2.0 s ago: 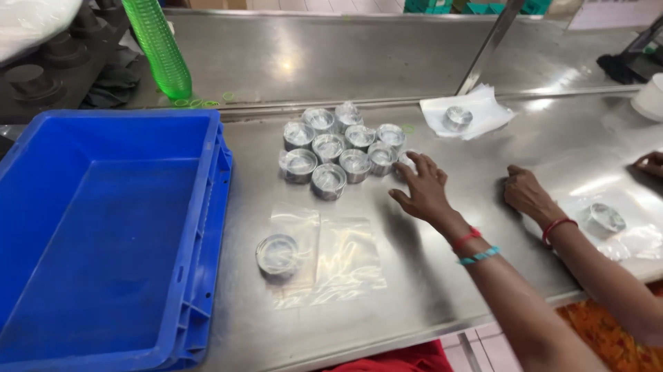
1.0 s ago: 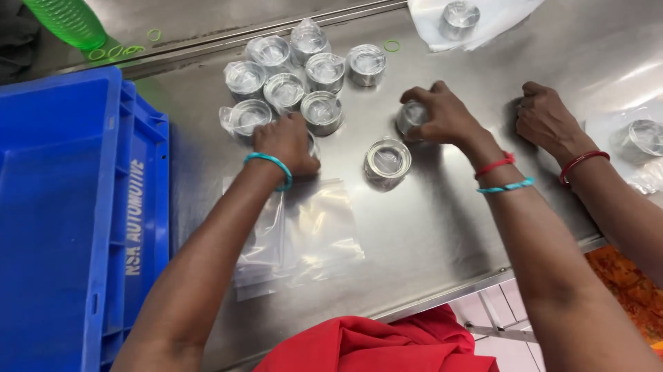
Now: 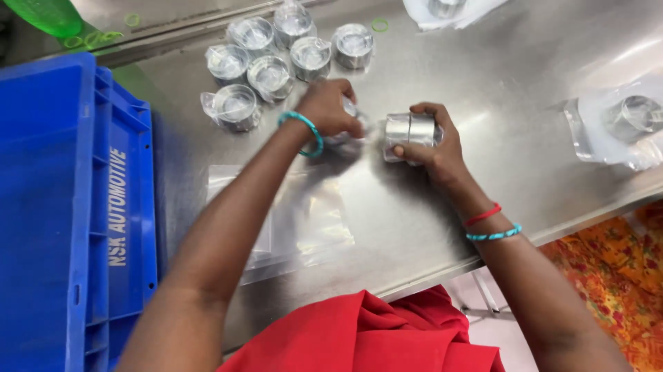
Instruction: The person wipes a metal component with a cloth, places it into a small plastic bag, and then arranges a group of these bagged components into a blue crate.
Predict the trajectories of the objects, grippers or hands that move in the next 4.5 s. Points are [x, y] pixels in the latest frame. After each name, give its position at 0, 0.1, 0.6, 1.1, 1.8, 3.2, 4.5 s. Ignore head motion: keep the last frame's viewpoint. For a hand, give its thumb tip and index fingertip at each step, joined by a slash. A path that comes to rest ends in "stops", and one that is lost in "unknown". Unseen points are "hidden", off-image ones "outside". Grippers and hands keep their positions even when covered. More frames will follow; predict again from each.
stack of four bagged metal rings: [378, 132] [388, 138] [369, 156] [371, 160] [23, 196] [96, 301] hidden
stack of four bagged metal rings: [261, 77] [261, 77] [261, 77] [261, 77] [261, 77] [261, 77] [254, 96]
left hand: [352, 135]/[348, 105] [371, 136]/[362, 110] [344, 190]/[370, 111] [358, 190]/[379, 152] [37, 215]/outside [136, 277]/[147, 211] [233, 149]/[232, 108]
right hand: [392, 155]/[408, 112] [395, 155]/[415, 114] [382, 187]/[390, 127] [377, 198]/[374, 111] [106, 222]/outside [110, 279]/[61, 249] [308, 146]/[280, 104]

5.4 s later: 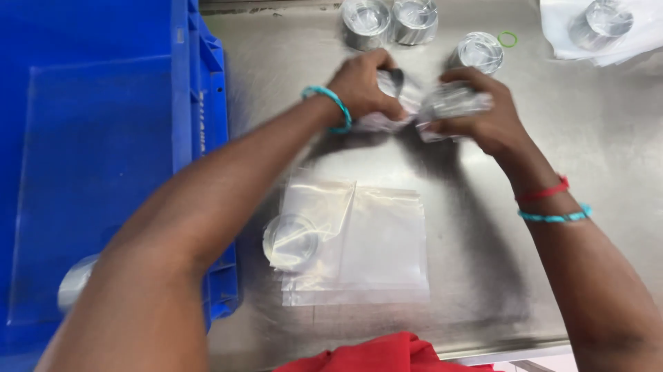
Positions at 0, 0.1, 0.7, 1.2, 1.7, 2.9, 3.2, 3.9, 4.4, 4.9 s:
stack of four bagged metal rings: [423, 105] [443, 118] [437, 157] [278, 154] [60, 186] [127, 191] stops
stack of three bagged metal rings: [416, 26] [416, 26] [416, 26] [416, 26] [416, 26] [416, 26] [416, 26] [429, 55] [458, 81] [457, 125]
left hand: [398, 121]/[388, 75] [420, 134]/[408, 88] [397, 184]/[424, 133] [292, 162]/[308, 94] [128, 205]/[137, 133] [117, 149]/[101, 81] [238, 88]/outside [372, 82]/[382, 35] [432, 124]/[429, 72] [428, 159]/[458, 107]
right hand: [432, 145]/[433, 96] [447, 141]/[458, 90] [439, 201]/[444, 126] [338, 171]/[329, 79] [174, 195]/[125, 126] [259, 118]/[230, 67] [420, 52]/[434, 10] [453, 83]/[447, 38] [462, 104]/[467, 62] [438, 164]/[459, 100]

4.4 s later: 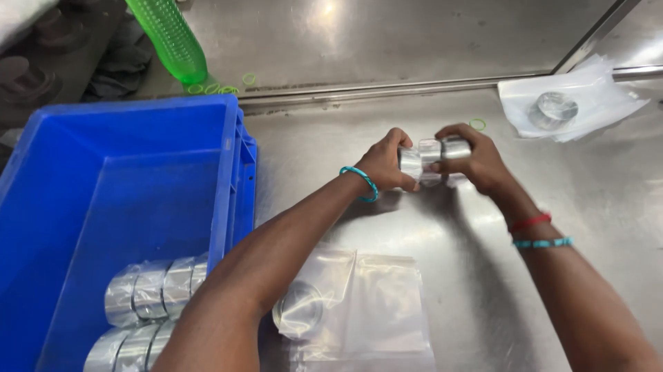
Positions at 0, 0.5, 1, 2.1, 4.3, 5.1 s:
stack of three bagged metal rings: [432, 157] [435, 194] [265, 145] [201, 188] hidden hidden
left hand: [413, 193]/[408, 149] [412, 226]/[434, 178] [240, 182]/[262, 110] [167, 176]/[142, 113] outside outside/[366, 360]
right hand: [437, 177]/[439, 141] [422, 229]/[436, 172] [269, 182]/[260, 98] [275, 192]/[287, 192] [362, 251]/[368, 236] [361, 264]/[368, 251]

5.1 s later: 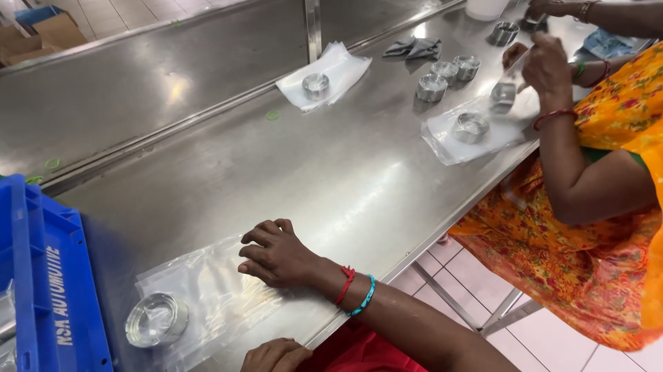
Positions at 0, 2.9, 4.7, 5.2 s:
right hand: [240, 271]/[245, 258] [234, 286]/[238, 269] [423, 63]/[440, 53] [422, 73]/[441, 67]

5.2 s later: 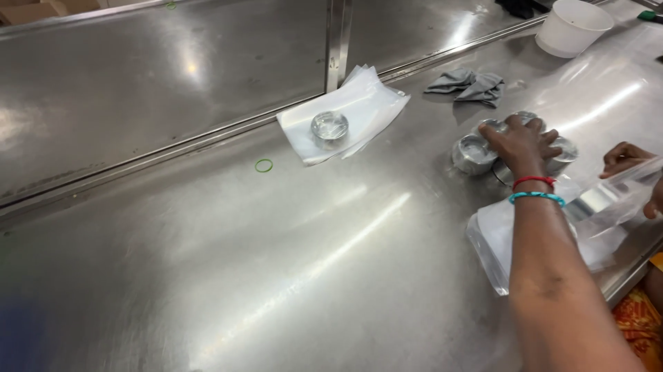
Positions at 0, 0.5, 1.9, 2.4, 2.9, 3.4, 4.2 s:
pair of bagged metal rings: [487, 160] [332, 252] [334, 361] [340, 324] outside outside outside
pair of bagged metal rings: hidden [355, 243] outside outside outside outside [319, 324]
bagged metal ring: [523, 123] [335, 181] [301, 273] stops
right hand: [479, 128]/[502, 121] [309, 224]/[322, 190] outside/[321, 316] [336, 331]/[339, 265] outside outside [344, 308]/[326, 264]

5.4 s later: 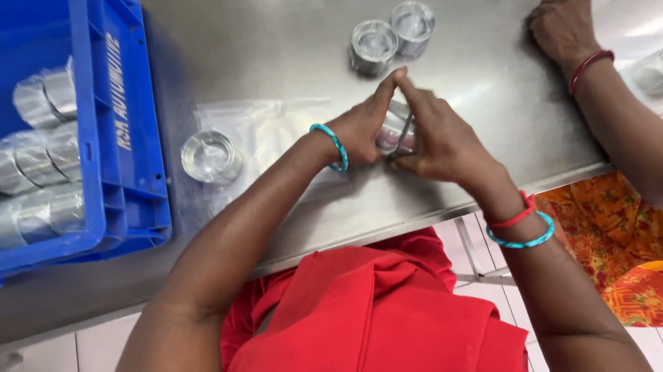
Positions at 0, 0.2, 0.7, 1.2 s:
pair of bagged metal rings: [396, 129] [391, 139] [390, 138] [249, 100]
left hand: [388, 158]/[400, 68] [375, 155]/[388, 79] [378, 155]/[391, 103] [18, 145]/outside
right hand: [395, 164]/[401, 75] [389, 166]/[383, 84] [393, 162]/[397, 91] [313, 139]/[302, 38]

